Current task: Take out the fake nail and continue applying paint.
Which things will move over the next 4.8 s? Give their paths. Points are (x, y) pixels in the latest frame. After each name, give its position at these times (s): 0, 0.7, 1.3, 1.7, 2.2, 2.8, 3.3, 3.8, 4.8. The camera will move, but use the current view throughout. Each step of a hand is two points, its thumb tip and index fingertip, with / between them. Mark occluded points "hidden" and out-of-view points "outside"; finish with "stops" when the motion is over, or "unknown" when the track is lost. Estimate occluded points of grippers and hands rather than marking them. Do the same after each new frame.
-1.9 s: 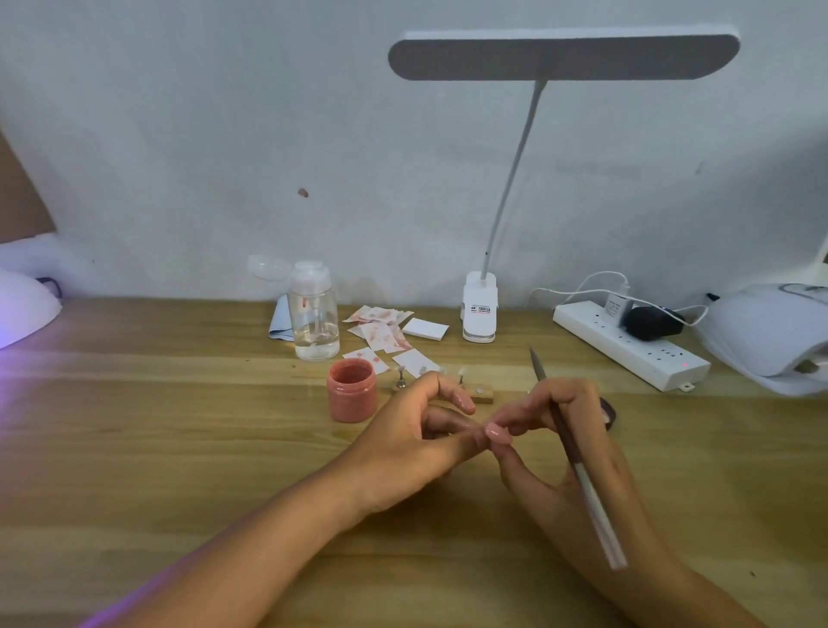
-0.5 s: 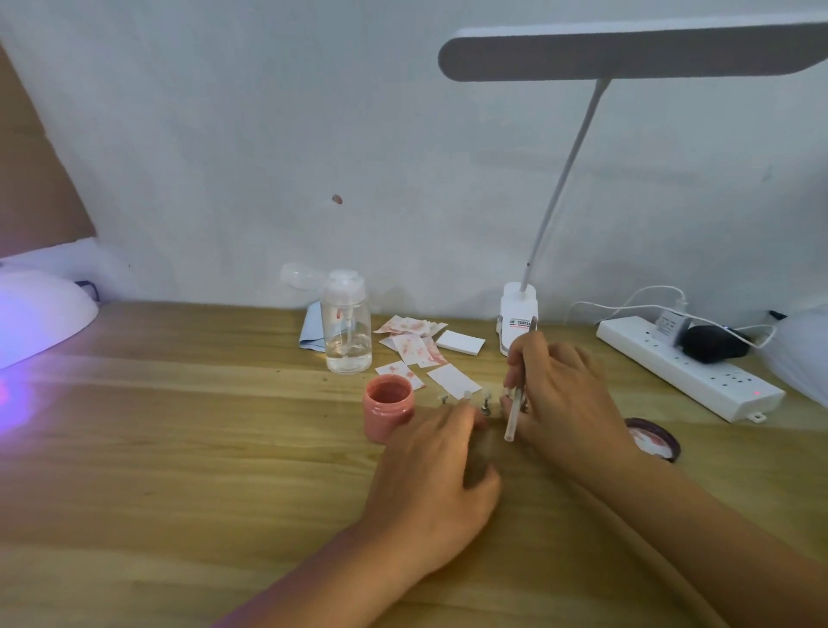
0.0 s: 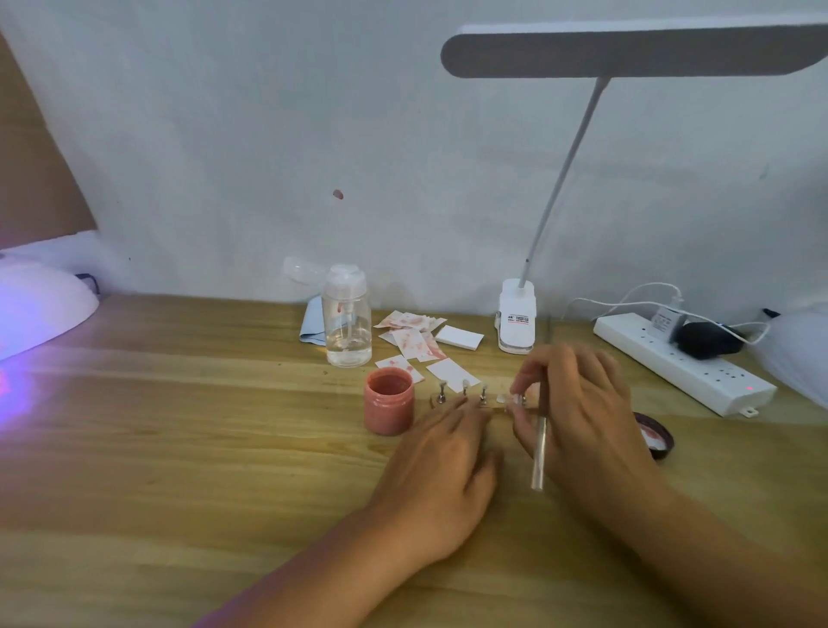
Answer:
nail art brush: (542, 412) (583, 404) (435, 354) (621, 410) (625, 445) (642, 441) (644, 449) (625, 453) (661, 442)
fake nail on metal peg: (520, 399) (495, 435) (497, 442) stops
left hand: (505, 440)/(503, 390) (485, 441)/(503, 444) (469, 437)/(487, 425) (496, 446)/(506, 441) (492, 450)/(503, 446) (493, 455)/(502, 449) (495, 454)/(502, 444) (495, 454)/(503, 447) (493, 455)/(503, 452)
right hand: (517, 408)/(522, 380) (537, 373)/(494, 338) (401, 359)/(421, 375) (574, 390)/(552, 390) (539, 436)/(548, 443) (556, 439)/(563, 444) (552, 446)/(560, 443) (537, 449)/(546, 448) (571, 432)/(581, 435)

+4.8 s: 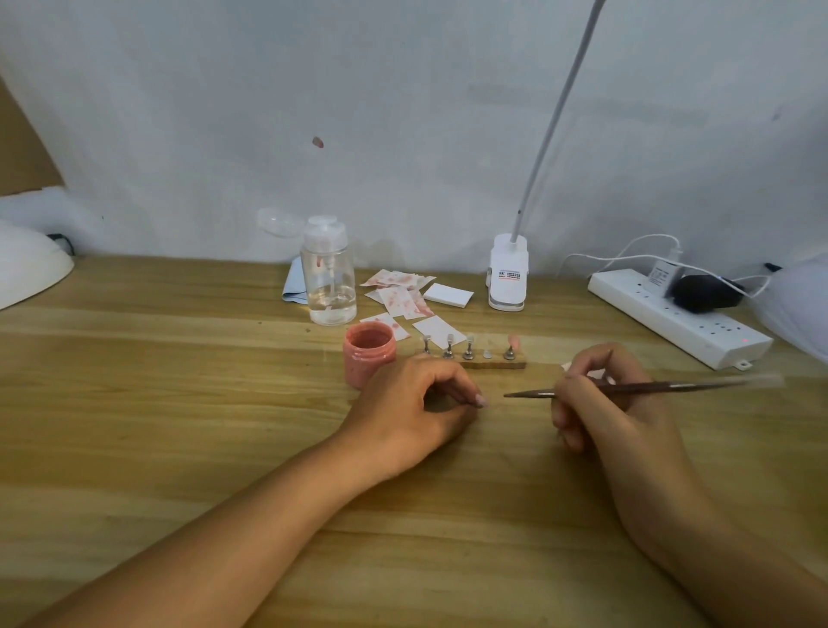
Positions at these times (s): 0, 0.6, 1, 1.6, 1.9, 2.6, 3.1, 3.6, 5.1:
nail art brush: (643, 388) (606, 385) (610, 384) (615, 381) (605, 383) (612, 384) (610, 383) (613, 383) (468, 270)
left hand: (473, 408)/(483, 404) (479, 416)/(485, 407) (481, 415)/(487, 409) (494, 412)/(490, 409) (484, 414)/(487, 409) (485, 414)/(489, 409) (479, 411)/(487, 408) stops
right hand: (552, 381)/(562, 384) (527, 396)/(532, 399) (529, 393)/(535, 397) (542, 385)/(545, 390) (531, 396)/(534, 397) (533, 390)/(539, 397) (531, 392)/(534, 396) (528, 387)/(533, 394) (431, 277)/(434, 287)

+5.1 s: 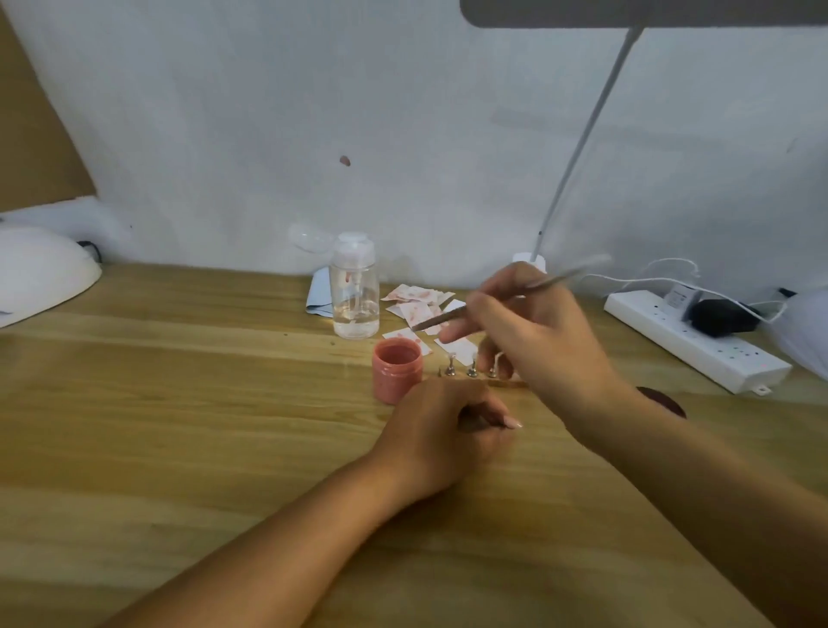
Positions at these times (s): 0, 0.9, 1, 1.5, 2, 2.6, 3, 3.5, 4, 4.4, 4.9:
nail art brush: (510, 294) (651, 402) (643, 403) (651, 405) (644, 405) (657, 400) (660, 402) (660, 405) (649, 406) (661, 407) (656, 405)
left hand: (510, 430)/(515, 427) (514, 430)/(521, 426) (512, 430)/(521, 424) (512, 430)/(517, 426) (514, 433)/(516, 427) (530, 426)/(521, 427) (530, 430)/(524, 432) (521, 430)/(520, 424) (516, 432)/(522, 423) stops
right hand: (472, 299)/(476, 309) (593, 400)/(594, 414) (585, 402)/(590, 412) (589, 403)/(598, 417) (583, 401)/(587, 419) (605, 394)/(606, 409) (608, 393)/(611, 412) (608, 398)/(607, 413) (593, 402)/(594, 417) (603, 399)/(602, 413) (589, 400)/(590, 410)

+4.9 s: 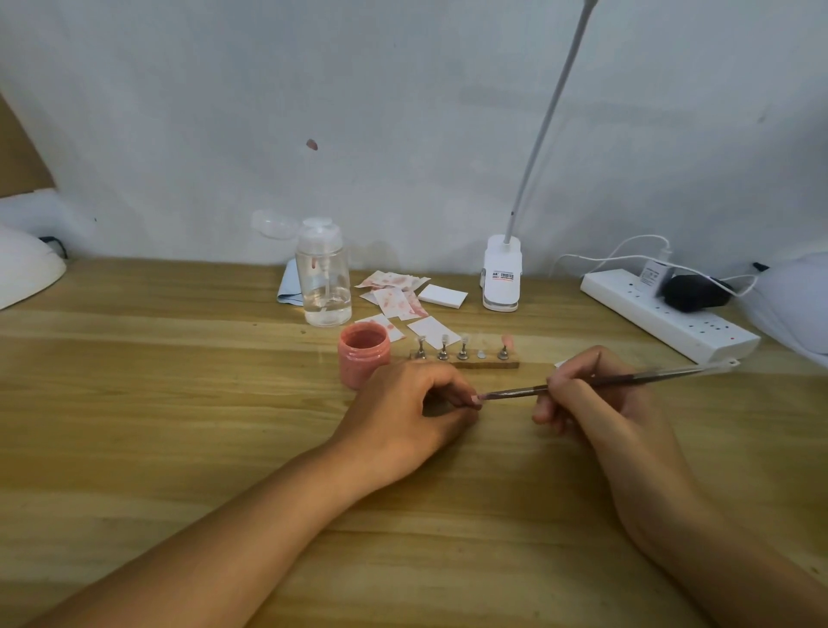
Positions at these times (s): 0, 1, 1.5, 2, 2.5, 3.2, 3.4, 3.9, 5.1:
nail art brush: (611, 381) (659, 387) (583, 399) (605, 408) (640, 404) (606, 401) (609, 399) (589, 399) (561, 417)
wooden nail stand base: (464, 363) (464, 363) (464, 363) (464, 363) (464, 363) (497, 392) (499, 405) (507, 409) (514, 416)
fake nail on metal peg: (474, 401) (477, 389) (496, 395) (503, 399) (546, 377) (547, 377) (547, 386) (537, 394) hidden
fake nail on metal peg: (462, 350) (462, 350) (462, 350) (462, 350) (462, 350) (462, 350) (462, 350) (462, 350) (510, 404)
left hand: (476, 410)/(483, 401) (483, 393)/(485, 385) (486, 403)/(500, 391) (510, 404)/(505, 381) (485, 367)/(479, 298) (494, 386)/(495, 364) (498, 403)/(502, 378) (504, 414)/(511, 384) (520, 428)/(516, 377)
right hand: (547, 379)/(547, 389) (601, 344)/(575, 330) (504, 418)/(526, 375) (498, 411)/(545, 363) (534, 385)/(581, 360) (540, 390)/(551, 361) (541, 400)/(561, 363) (540, 406)/(544, 372) (530, 415)/(532, 386)

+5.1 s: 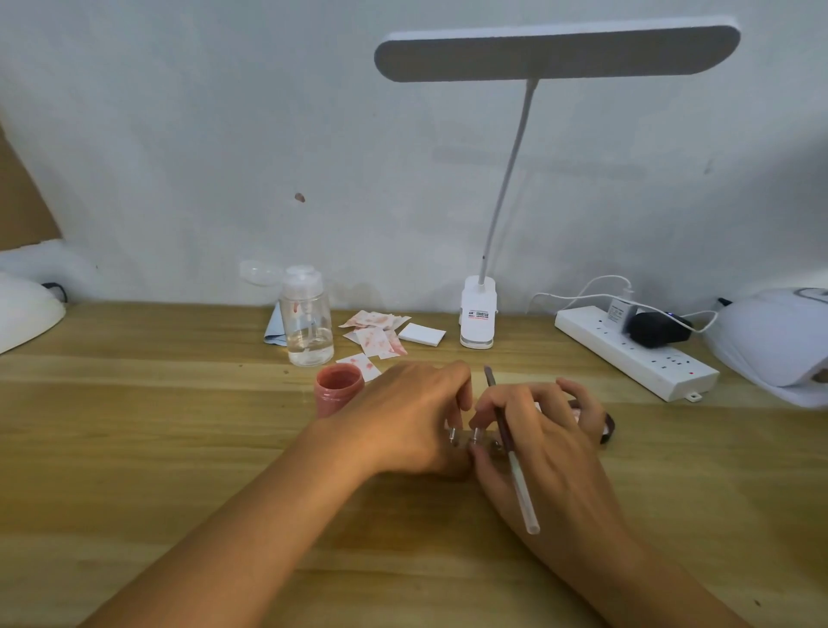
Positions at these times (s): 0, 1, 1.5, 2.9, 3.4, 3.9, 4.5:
nail art brush: (510, 448) (503, 449) (519, 447) (494, 360) (379, 348) (555, 414) (543, 436)
wooden nail stand base: (474, 448) (472, 448) (469, 439) (453, 404) stops
fake nail on metal peg: (475, 436) (478, 438) (486, 428) (381, 424) (394, 431) (405, 437) (411, 434)
left hand: (476, 460)/(472, 410) (476, 463)/(477, 414) (461, 433)/(466, 402) (438, 435)/(426, 440) (431, 434)/(422, 443) (438, 443)/(441, 440) (439, 445)/(437, 440)
right hand: (484, 447)/(481, 419) (494, 455)/(481, 425) (498, 441)/(489, 408) (448, 350)/(450, 338) (352, 360)/(363, 372) (486, 401)/(490, 408) (476, 425)/(485, 434)

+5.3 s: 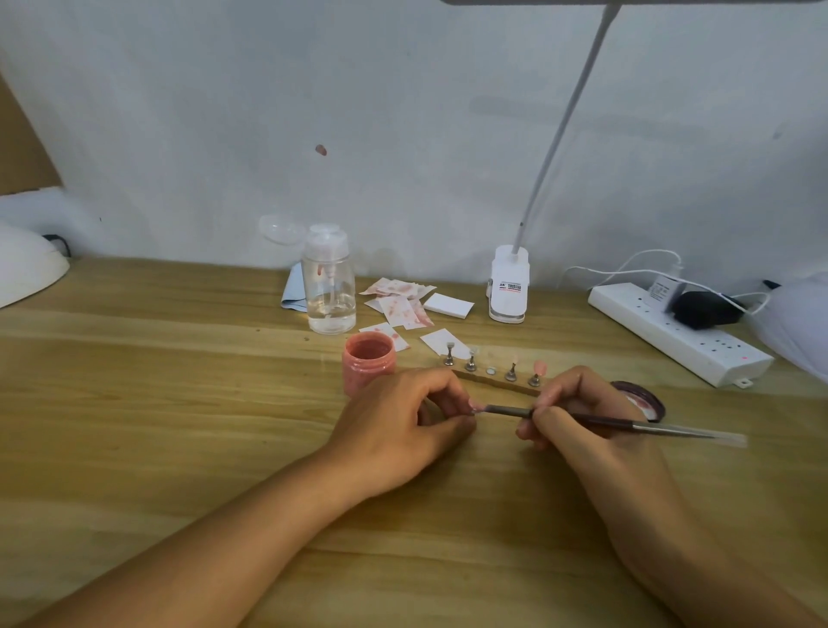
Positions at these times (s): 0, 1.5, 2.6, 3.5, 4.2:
nail art brush: (611, 423) (639, 407) (615, 401) (610, 401) (603, 401)
left hand: (477, 422)/(474, 416) (479, 414)/(480, 408) (472, 409)/(479, 400) stops
right hand: (530, 412)/(536, 412) (555, 391)/(554, 381) (547, 388)/(550, 401) stops

